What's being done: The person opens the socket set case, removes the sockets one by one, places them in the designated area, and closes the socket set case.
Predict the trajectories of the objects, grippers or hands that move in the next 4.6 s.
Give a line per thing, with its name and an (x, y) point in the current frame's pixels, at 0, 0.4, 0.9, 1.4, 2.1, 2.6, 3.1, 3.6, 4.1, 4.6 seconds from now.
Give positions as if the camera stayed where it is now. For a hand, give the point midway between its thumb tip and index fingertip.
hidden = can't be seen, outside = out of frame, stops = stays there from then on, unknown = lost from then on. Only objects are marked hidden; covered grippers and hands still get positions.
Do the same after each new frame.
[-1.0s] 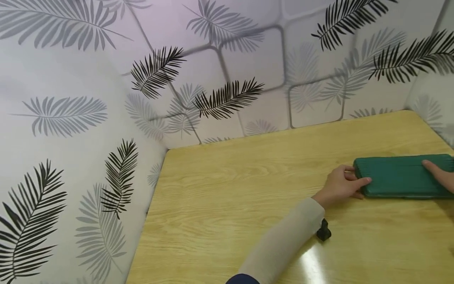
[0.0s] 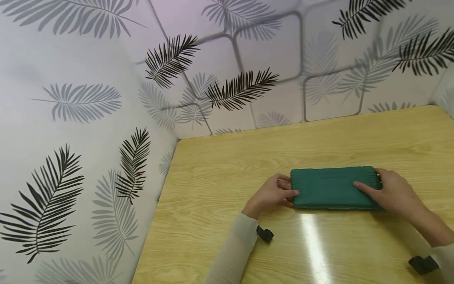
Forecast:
green plastic socket set case: (336, 189) (317, 192) (310, 193) (308, 193) (312, 193) (312, 193) (313, 193) (313, 196) (313, 208) (312, 209)
left hand: (292, 182) (275, 186) (268, 187) (272, 189) (278, 189) (280, 191) (280, 193) (280, 194) (273, 200) (275, 203)
right hand: (356, 172) (337, 178) (329, 178) (310, 184) (300, 197) (301, 196) (302, 200) (300, 210) (301, 211) (298, 176)

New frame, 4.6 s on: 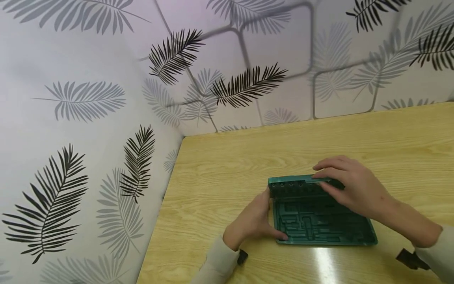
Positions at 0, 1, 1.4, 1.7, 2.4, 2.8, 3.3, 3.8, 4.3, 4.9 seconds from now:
left hand: (281, 203) (284, 211) (287, 216) stops
right hand: (307, 177) (302, 155) (308, 156) (322, 168) (328, 173) (327, 171) (331, 168) (350, 172) (356, 176) (355, 165)

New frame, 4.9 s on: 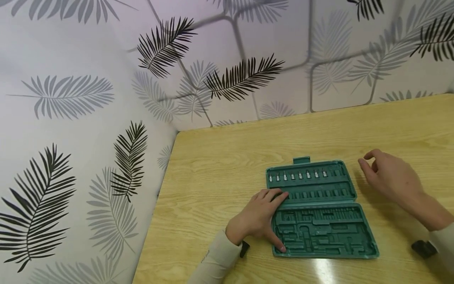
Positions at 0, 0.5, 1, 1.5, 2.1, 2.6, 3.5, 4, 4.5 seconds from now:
small silver bit socket: (325, 174) (325, 174) (324, 173) (324, 173) (327, 168) (351, 161) (380, 176) stops
right hand: (352, 159) (325, 161) (316, 167) (316, 169) (320, 163) (340, 156) (369, 168) (369, 170) (364, 171)

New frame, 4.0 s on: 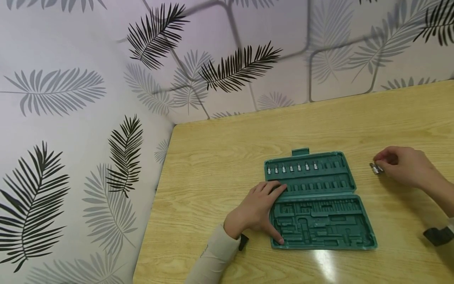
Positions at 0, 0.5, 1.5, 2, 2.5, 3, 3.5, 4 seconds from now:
small silver bit socket: (316, 166) (316, 166) (316, 166) (316, 166) (316, 166) (316, 165) (316, 165) (322, 157)
right hand: (368, 160) (363, 162) (354, 154) (316, 156) (310, 159) (310, 161) (310, 162) (314, 153)

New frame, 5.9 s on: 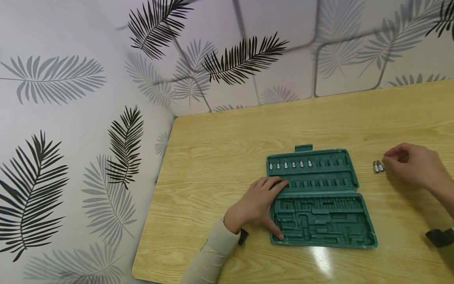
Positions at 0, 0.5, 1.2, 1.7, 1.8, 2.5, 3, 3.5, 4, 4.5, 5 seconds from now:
small silver bit socket: (310, 163) (310, 163) (310, 163) (310, 163) (310, 163) (310, 163) (310, 163) (310, 163) (310, 163) (311, 161) (319, 157)
right hand: (377, 156) (377, 158) (376, 157) (357, 153) (351, 153) (316, 153) (306, 156) (304, 158) (303, 160) (305, 157) (311, 152)

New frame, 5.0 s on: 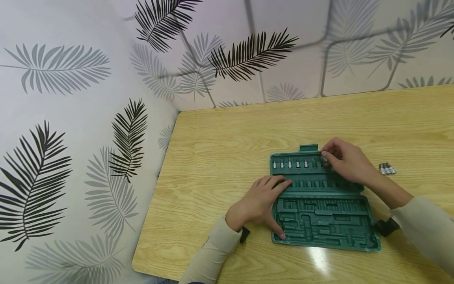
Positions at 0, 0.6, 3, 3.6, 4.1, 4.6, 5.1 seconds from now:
small silver bit socket: (324, 158) (349, 154) (395, 167) stops
right hand: (316, 152) (337, 151) (385, 159) (375, 154) (338, 154) (323, 155) (311, 159)

